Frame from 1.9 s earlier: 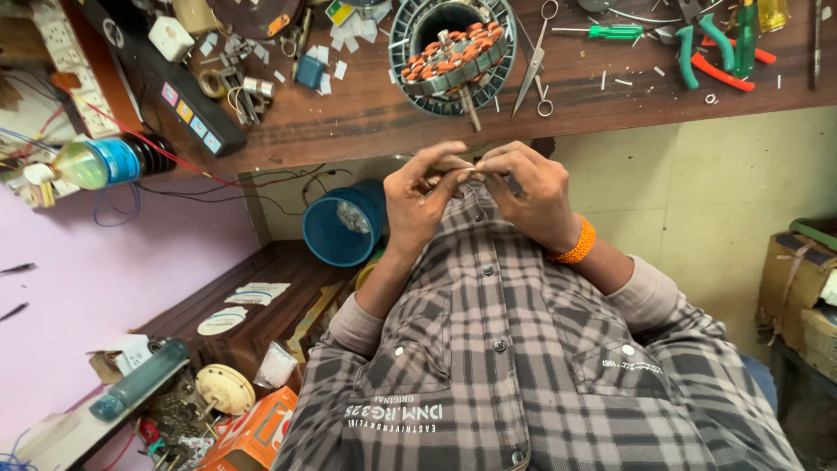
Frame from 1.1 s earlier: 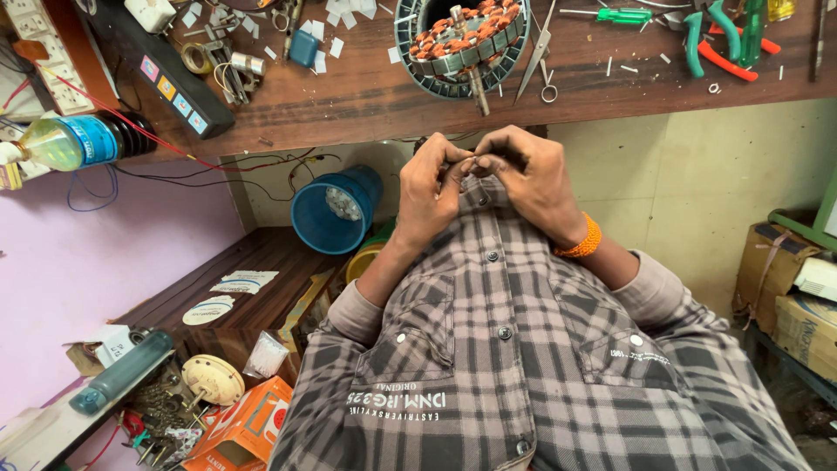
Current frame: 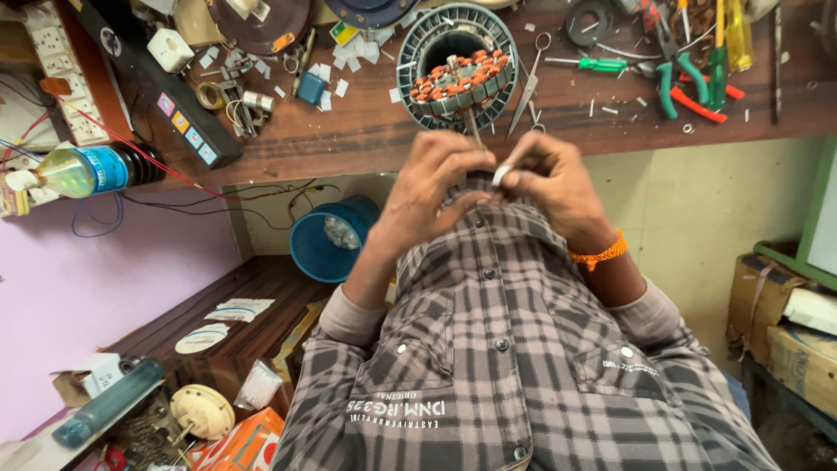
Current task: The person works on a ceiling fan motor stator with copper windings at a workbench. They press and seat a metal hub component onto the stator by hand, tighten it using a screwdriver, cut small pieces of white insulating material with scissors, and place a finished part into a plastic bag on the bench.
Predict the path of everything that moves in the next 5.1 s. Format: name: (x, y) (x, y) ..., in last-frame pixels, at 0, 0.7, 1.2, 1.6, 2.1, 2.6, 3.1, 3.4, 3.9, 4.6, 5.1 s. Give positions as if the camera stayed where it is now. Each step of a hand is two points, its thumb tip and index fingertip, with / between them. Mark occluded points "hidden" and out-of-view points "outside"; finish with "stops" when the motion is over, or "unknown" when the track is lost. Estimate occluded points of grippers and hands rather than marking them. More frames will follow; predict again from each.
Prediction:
copper-wound fan stator with shaft: (462, 84) (461, 68) (460, 63) (456, 82) (465, 91) (462, 77) (471, 72) (475, 77) (472, 114) (464, 121) (463, 120)
small white insulation piece: (501, 174) (488, 115) (478, 67) (472, 78) (477, 105) (474, 83) (486, 75) (494, 82) (485, 114) (476, 151) (472, 148)
left hand: (484, 201)/(482, 159) (472, 87)/outside (472, 82)/(477, 34) (461, 96)/(464, 19) (469, 107)/(470, 58) (477, 93)/(471, 59) (495, 85)/(476, 63) (500, 92)/(484, 65) (486, 142)/(492, 91) (457, 102)/(468, 105) (455, 87)/(468, 98)
right hand: (506, 174)/(509, 166) (498, 55)/(495, 48) (494, 63)/(491, 58) (485, 79)/(483, 66) (487, 110)/(484, 103) (489, 89)/(477, 81) (499, 83)/(486, 74) (509, 92)/(488, 78) (498, 123)/(504, 89) (494, 154)/(472, 98) (481, 156)/(475, 111)

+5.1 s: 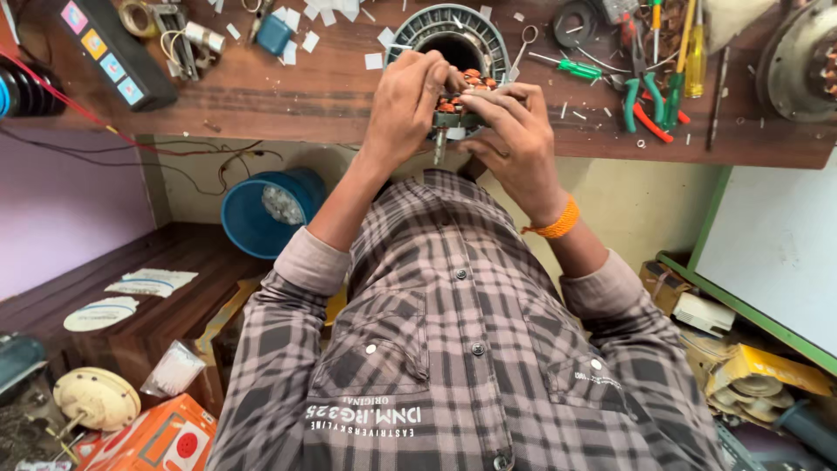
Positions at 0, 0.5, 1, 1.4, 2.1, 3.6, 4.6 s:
left hand: (446, 64)/(456, 78) (450, 136)/(447, 89) (457, 137)/(448, 94) (455, 132)/(445, 96) (461, 143)/(455, 103) (455, 149)/(440, 102) (472, 147)/(460, 111)

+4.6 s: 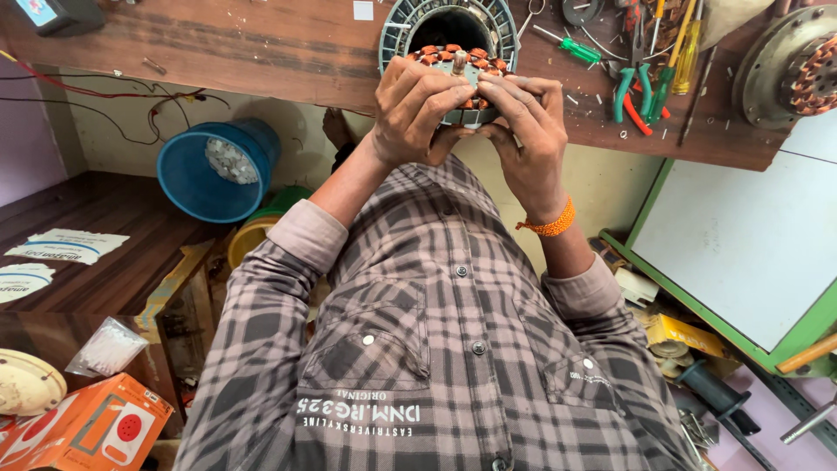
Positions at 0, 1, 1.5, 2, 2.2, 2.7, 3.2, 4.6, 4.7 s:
copper-wound fan stator with shaft: (458, 80) (451, 85) (448, 84) (447, 80) (443, 80) (438, 79) (448, 79) stops
small green-handled screwdriver: (570, 46) (570, 46) (570, 46) (570, 46) (570, 46) (570, 45) (570, 44) (604, 94) (605, 102)
left hand: (477, 128)/(469, 87) (468, 128)/(457, 95) (463, 127)/(450, 96) (462, 119)/(449, 85) (451, 117)/(444, 75) (437, 119)/(428, 90) (450, 126)/(449, 77) (458, 123)/(465, 84) (463, 122)/(464, 82)
right hand: (472, 127)/(486, 83) (464, 131)/(473, 92) (462, 131)/(469, 96) (462, 126)/(470, 89) (452, 126)/(464, 76) (438, 125)/(447, 89) (576, 37)/(578, 28) (622, 106)/(653, 79) (609, 107)/(665, 82)

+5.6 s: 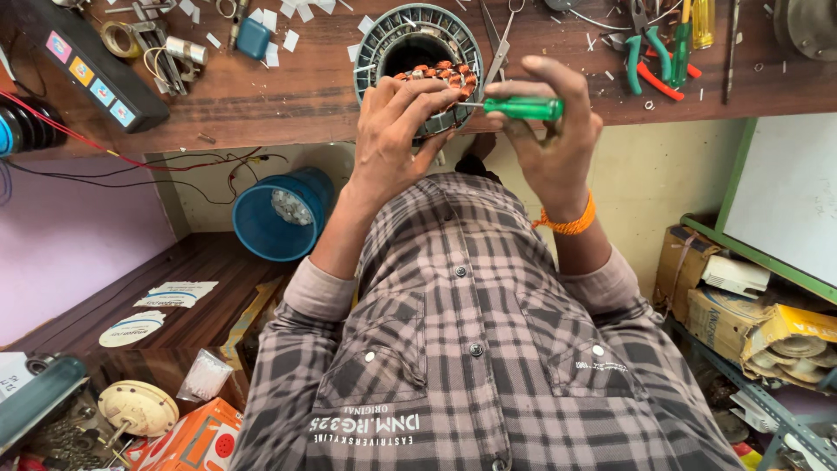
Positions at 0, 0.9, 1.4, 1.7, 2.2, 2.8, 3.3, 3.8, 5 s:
copper-wound fan stator with shaft: (430, 94) (429, 70) (429, 67) (426, 55) (429, 68) (418, 75) (411, 83) (409, 81) (397, 68)
small green-handled screwdriver: (500, 106) (498, 57) (500, 75) (573, 29) (555, 18) (555, 18) hidden hidden hidden
left hand: (449, 133)/(456, 90) (440, 87)/(437, 36) (439, 83)/(438, 37) (428, 74)/(419, 34) (443, 97)/(452, 52) (419, 99)/(446, 47) (403, 109)/(426, 72) (395, 110)/(413, 80) (384, 95)/(397, 62)
right hand: (492, 107)/(531, 63) (492, 58)/(522, 20) (493, 80)/(531, 54) (569, 26)/outside (538, 47)/(546, 18) (453, 114)/(439, 101) (437, 117)/(422, 112) (424, 101)/(425, 112) (535, 59)/(535, 66)

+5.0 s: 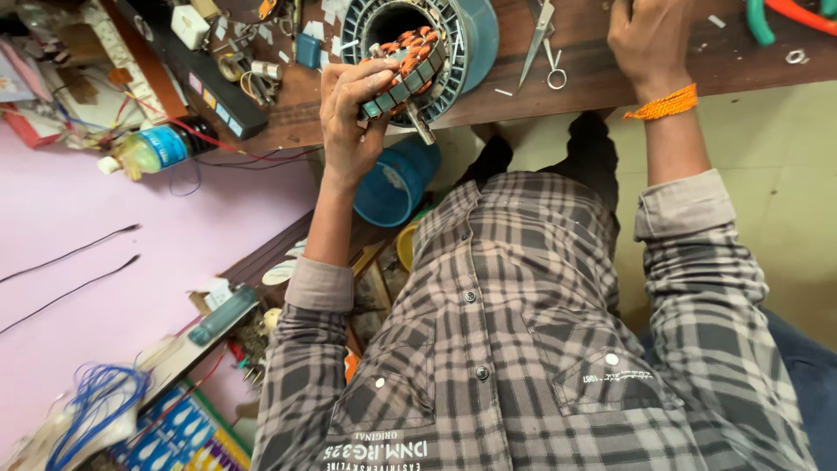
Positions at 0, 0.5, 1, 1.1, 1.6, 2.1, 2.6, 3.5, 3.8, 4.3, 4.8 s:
copper-wound fan stator with shaft: (399, 73) (393, 83) (400, 76) (404, 76) (394, 70) (407, 76) (417, 76) stops
small green-handled screwdriver: hidden hidden hidden (585, 10) (465, 84) (465, 98) (443, 98) (459, 79) (471, 87) (437, 97) (449, 88)
left hand: (397, 99)/(388, 74) (393, 111)/(384, 84) (399, 110)/(393, 78) (400, 110)/(396, 75) (390, 95)/(375, 60) (405, 112)/(396, 80) (415, 120)/(416, 87) (407, 123)/(415, 87) (410, 122)/(416, 89) stops

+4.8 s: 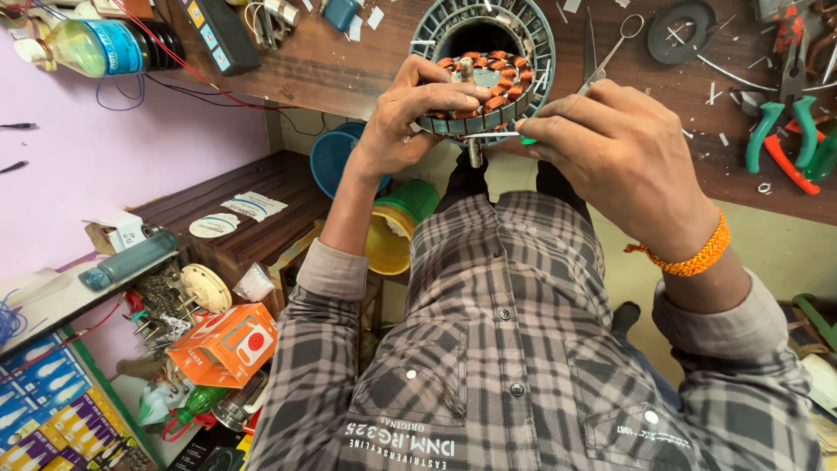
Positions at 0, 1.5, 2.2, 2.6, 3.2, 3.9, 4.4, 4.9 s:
copper-wound fan stator with shaft: (472, 93) (476, 104) (479, 103) (486, 101) (491, 100) (500, 94) (486, 94) (472, 98)
small green-handled screwdriver: (530, 135) (622, 117) (483, 10) (567, 176) (525, 165) (495, 185) (594, 190) (534, 156)
left hand: (446, 132)/(472, 109) (483, 159)/(459, 113) (491, 139)/(466, 112) (484, 144)/(471, 125) (480, 133)/(496, 115) (502, 125)/(516, 103) (482, 153)/(488, 99) (448, 153)/(465, 104)
right hand: (536, 152)/(531, 126) (602, 120)/(621, 92) (499, 5)/(498, 7) (562, 187)/(577, 159) (528, 175)/(530, 157) (491, 202)/(501, 178) (566, 197)/(585, 163) (546, 170)/(533, 146)

